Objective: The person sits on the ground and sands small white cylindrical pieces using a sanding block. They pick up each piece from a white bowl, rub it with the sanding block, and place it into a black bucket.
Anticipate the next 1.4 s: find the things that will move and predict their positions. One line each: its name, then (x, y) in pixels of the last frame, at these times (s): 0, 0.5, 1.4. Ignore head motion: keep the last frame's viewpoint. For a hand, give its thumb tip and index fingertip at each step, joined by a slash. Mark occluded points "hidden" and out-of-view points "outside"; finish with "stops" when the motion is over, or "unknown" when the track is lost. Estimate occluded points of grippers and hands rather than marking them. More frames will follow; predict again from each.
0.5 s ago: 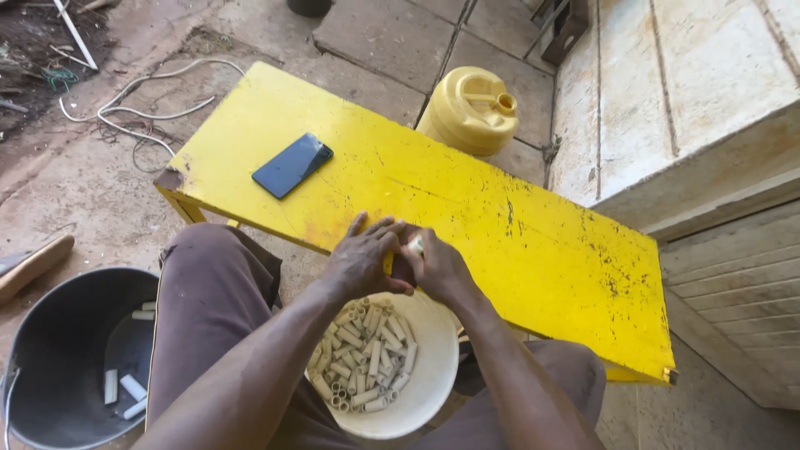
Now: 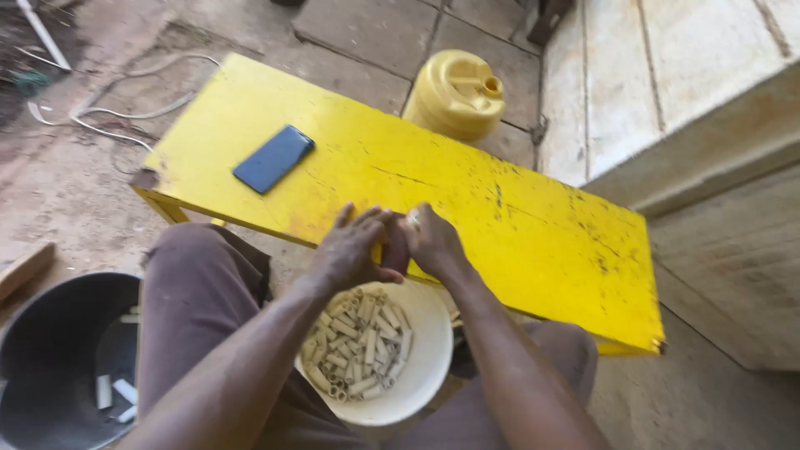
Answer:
small white cylindrical piece: (412, 220) (400, 239) (456, 253)
right hand: (403, 234)/(414, 233) (388, 237)/(396, 235) (487, 239)/(446, 251)

